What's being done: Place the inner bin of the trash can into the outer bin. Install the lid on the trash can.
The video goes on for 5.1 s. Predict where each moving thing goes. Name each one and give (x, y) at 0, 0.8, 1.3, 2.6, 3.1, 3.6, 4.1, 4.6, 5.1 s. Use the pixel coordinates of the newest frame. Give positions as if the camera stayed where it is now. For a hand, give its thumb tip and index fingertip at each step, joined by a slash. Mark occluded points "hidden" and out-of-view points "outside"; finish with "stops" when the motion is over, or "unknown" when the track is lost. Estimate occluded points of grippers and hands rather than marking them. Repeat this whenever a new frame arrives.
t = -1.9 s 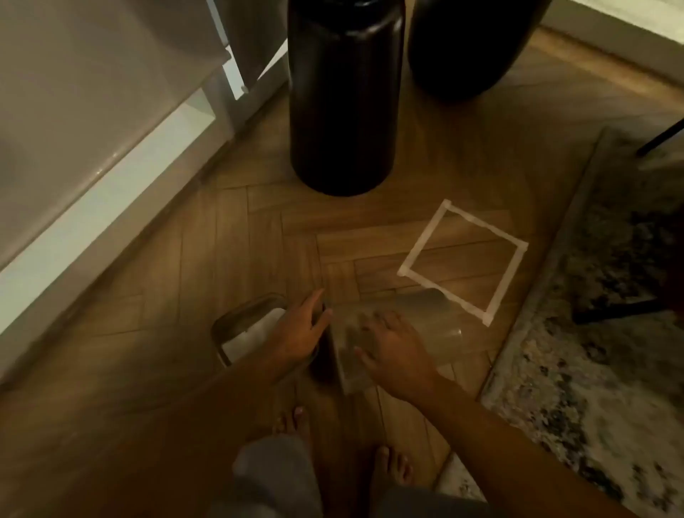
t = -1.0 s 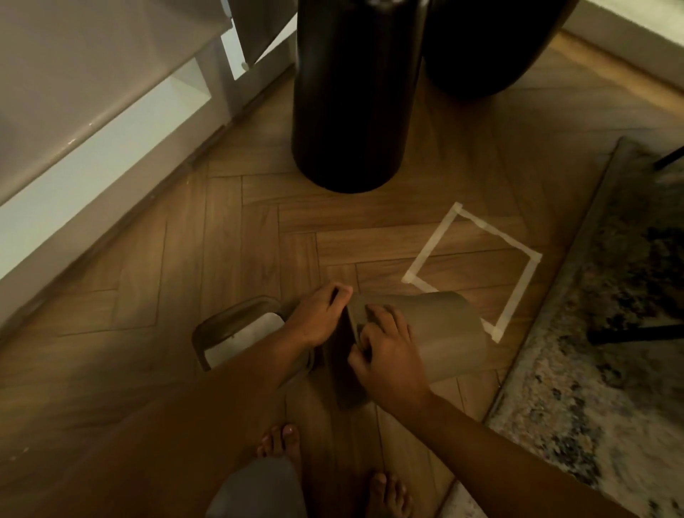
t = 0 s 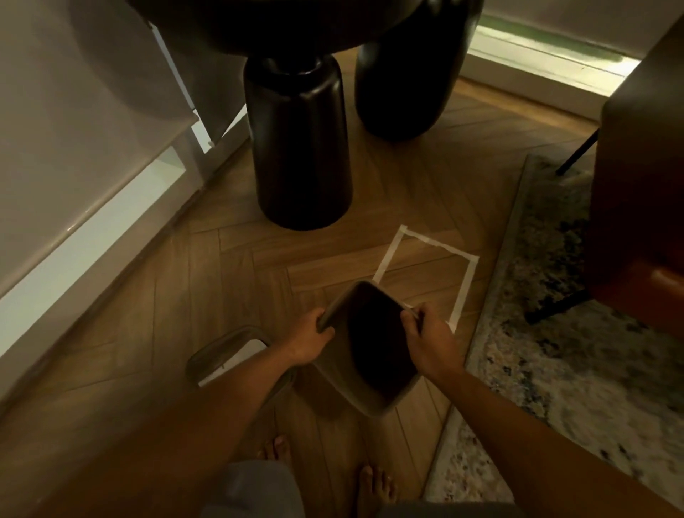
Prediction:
taupe plastic trash can body: (369, 347) (386, 314) (398, 330) (420, 338) (414, 350) stops
taupe trash can lid with white swing flap: (235, 363) (235, 363) (235, 363) (235, 363) (235, 363) (235, 363) (236, 377) (230, 369) (253, 338)
left hand: (334, 325)/(335, 314) (371, 318)/(340, 278) (382, 378)/(358, 289) (378, 319)/(363, 287) (229, 332)/(215, 320) (191, 378)/(187, 370) (194, 387)/(196, 383) (199, 351)/(196, 348) (222, 297)/(224, 308)
right hand: (405, 310)/(410, 320) (438, 304)/(438, 313) (411, 375)/(434, 303) (440, 322)/(458, 291) (287, 308)/(294, 282) (233, 349)/(242, 330) (232, 435)/(239, 414) (235, 406)/(247, 402) (260, 315)/(257, 324)

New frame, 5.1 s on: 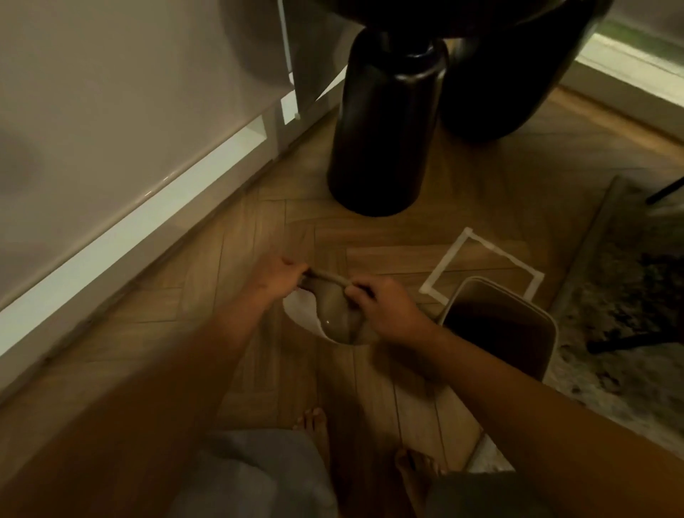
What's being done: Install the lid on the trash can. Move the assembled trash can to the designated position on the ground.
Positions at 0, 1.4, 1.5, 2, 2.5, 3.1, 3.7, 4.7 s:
taupe trash can lid with white swing flap: (329, 308) (539, 266) (534, 275) (509, 296) (504, 313) (515, 328) (512, 336) (519, 335)
left hand: (305, 263)/(304, 274) (498, 252)/(463, 233) (500, 256)/(471, 238) (471, 277)/(456, 270) (473, 293)/(458, 284) (486, 299)/(475, 292) (490, 307)/(469, 292) (486, 311)/(476, 289)
right hand: (348, 287)/(342, 296) (633, 240)/(617, 217) (615, 251)/(609, 232) (570, 276)/(548, 273) (557, 297)/(535, 296) (575, 324)/(554, 321) (570, 339)/(553, 334) (567, 344)/(555, 333)

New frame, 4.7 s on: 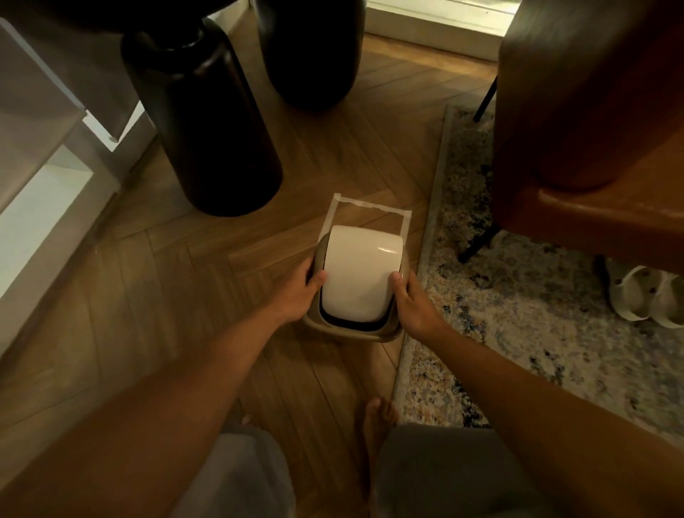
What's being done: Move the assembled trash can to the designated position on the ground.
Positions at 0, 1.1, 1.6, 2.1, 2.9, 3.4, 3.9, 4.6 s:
taupe plastic trash can body: (355, 328) (359, 329) (366, 300) (364, 259) (372, 190) (373, 179) (374, 183) (374, 197)
taupe trash can lid with white swing flap: (360, 278) (361, 283) (365, 275) (364, 243) (374, 164) (379, 148) (380, 149) (379, 166)
left hand: (327, 269)/(321, 251) (340, 291)/(319, 271) (346, 277)/(323, 253) (343, 242)/(322, 225) (354, 161)/(337, 154) (359, 143)/(339, 143) (368, 161)/(342, 152) (362, 202)/(347, 160)
right hand: (391, 271)/(394, 264) (379, 338)/(403, 287) (371, 304)/(409, 271) (371, 271)/(407, 242) (382, 187)/(412, 161) (385, 169)/(410, 148) (384, 172)/(411, 148) (383, 204)/(413, 164)

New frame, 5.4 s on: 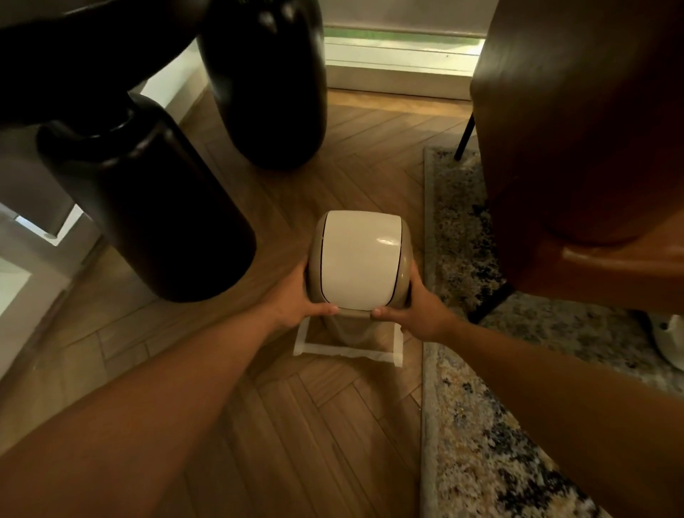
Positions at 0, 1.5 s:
taupe plastic trash can body: (354, 320) (355, 306)
taupe trash can lid with white swing flap: (360, 261) (359, 247)
left hand: (343, 312)/(322, 255) (338, 296)/(313, 225)
right hand: (371, 315)/(406, 251) (376, 304)/(406, 233)

